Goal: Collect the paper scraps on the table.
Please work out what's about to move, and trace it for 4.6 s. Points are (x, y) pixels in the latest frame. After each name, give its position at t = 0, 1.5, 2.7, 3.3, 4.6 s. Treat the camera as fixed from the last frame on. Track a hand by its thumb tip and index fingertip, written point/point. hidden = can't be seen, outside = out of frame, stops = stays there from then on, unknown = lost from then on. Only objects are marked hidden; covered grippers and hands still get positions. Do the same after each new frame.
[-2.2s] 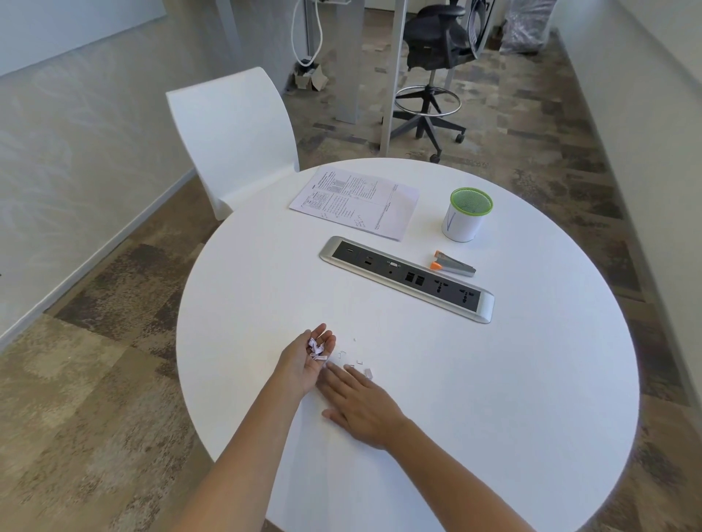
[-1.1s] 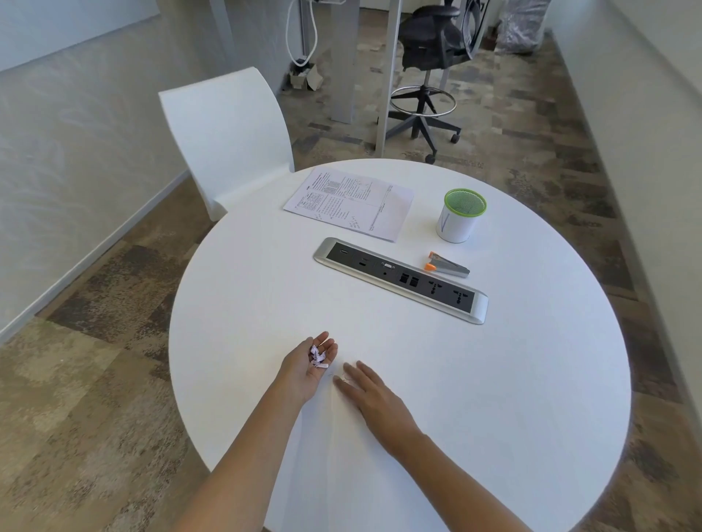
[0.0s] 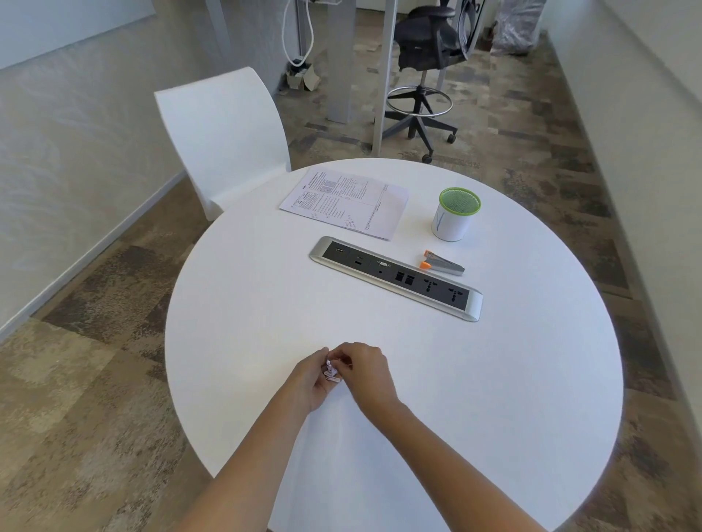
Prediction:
bunch of white paper scraps: (330, 371) (307, 358) (319, 364) (317, 364) (309, 366)
left hand: (328, 352)/(339, 355) (302, 343)/(319, 339) (317, 348)/(333, 348) (315, 347)/(332, 346) (308, 349)/(323, 346)
right hand: (339, 361)/(330, 361) (347, 397)/(336, 381) (348, 365)/(349, 358) (343, 358)/(341, 349) (356, 393)/(352, 396)

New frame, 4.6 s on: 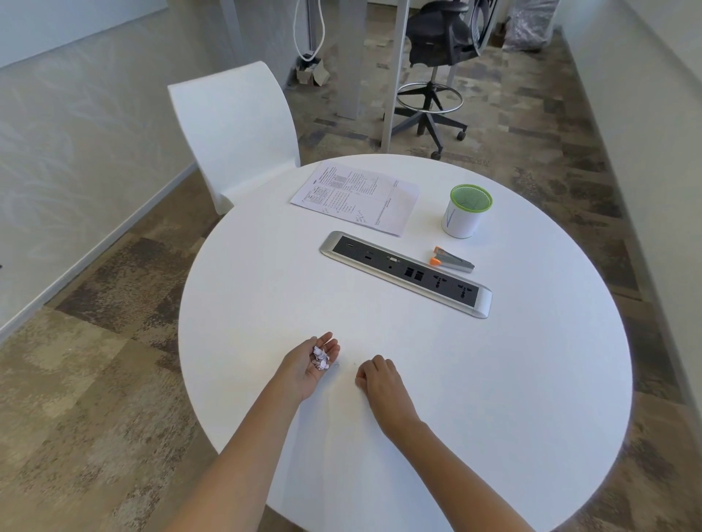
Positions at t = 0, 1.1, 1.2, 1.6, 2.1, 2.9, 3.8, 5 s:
bunch of white paper scraps: (319, 358) (321, 361) (321, 362) (328, 369) (321, 367) hidden hidden (309, 367)
left hand: (318, 341)/(334, 338) (319, 344)/(335, 342) (320, 345)/(336, 342) (329, 352)/(345, 351) (323, 347)/(337, 349) (336, 367)/(337, 368) (330, 345)/(328, 351) (324, 344)/(318, 353)
right hand: (365, 386)/(361, 388) (374, 402)/(362, 397) (374, 399)/(361, 393) (364, 364)/(360, 357) (368, 363)/(362, 360) (367, 406)/(372, 399) (364, 369)/(362, 372) (348, 367)/(337, 362)

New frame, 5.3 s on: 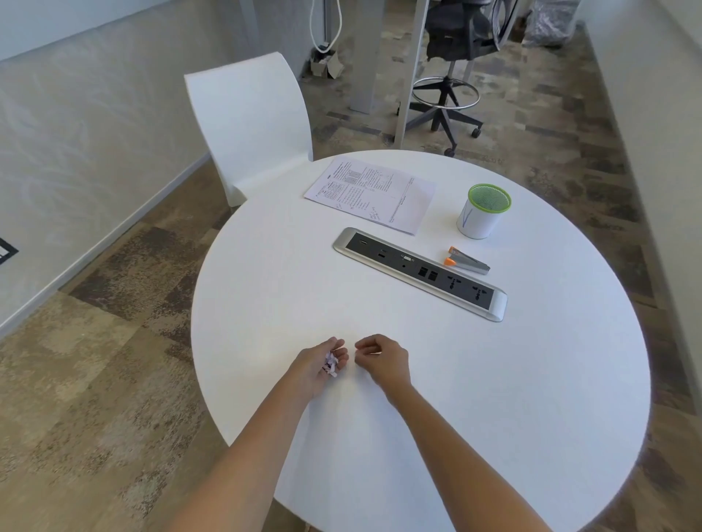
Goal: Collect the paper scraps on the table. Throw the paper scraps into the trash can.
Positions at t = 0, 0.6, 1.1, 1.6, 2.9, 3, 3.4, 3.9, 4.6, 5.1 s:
bunch of white paper scraps: (330, 364) (327, 355) (317, 353) (318, 358) (320, 358) (322, 358) (338, 345) (377, 303) (439, 246) (451, 231)
left hand: (338, 341)/(345, 348) (327, 337)/(341, 336) (314, 336)/(329, 334) (315, 340)/(331, 338) (318, 342)/(333, 340) (319, 342)/(334, 340) (337, 330)/(349, 330) (359, 285)/(386, 283) (428, 223)/(449, 222) (446, 210)/(457, 196)
right hand: (363, 357)/(356, 349) (375, 337)/(376, 328) (354, 360)/(350, 351) (364, 377)/(358, 371) (352, 354)/(354, 352) (352, 342)/(354, 342) (344, 331)/(339, 333) (409, 296)/(389, 293) unknown

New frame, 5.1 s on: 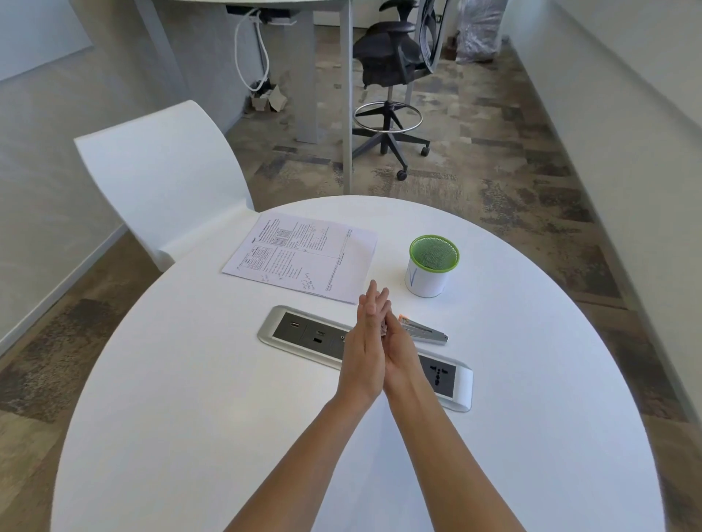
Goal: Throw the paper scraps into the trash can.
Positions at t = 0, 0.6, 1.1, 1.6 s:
bunch of white paper scraps: (383, 328) (384, 318) (443, 253) hidden
left hand: (372, 301)/(385, 280) (360, 296)/(364, 275) (336, 343)/(325, 337) (335, 345)/(325, 334)

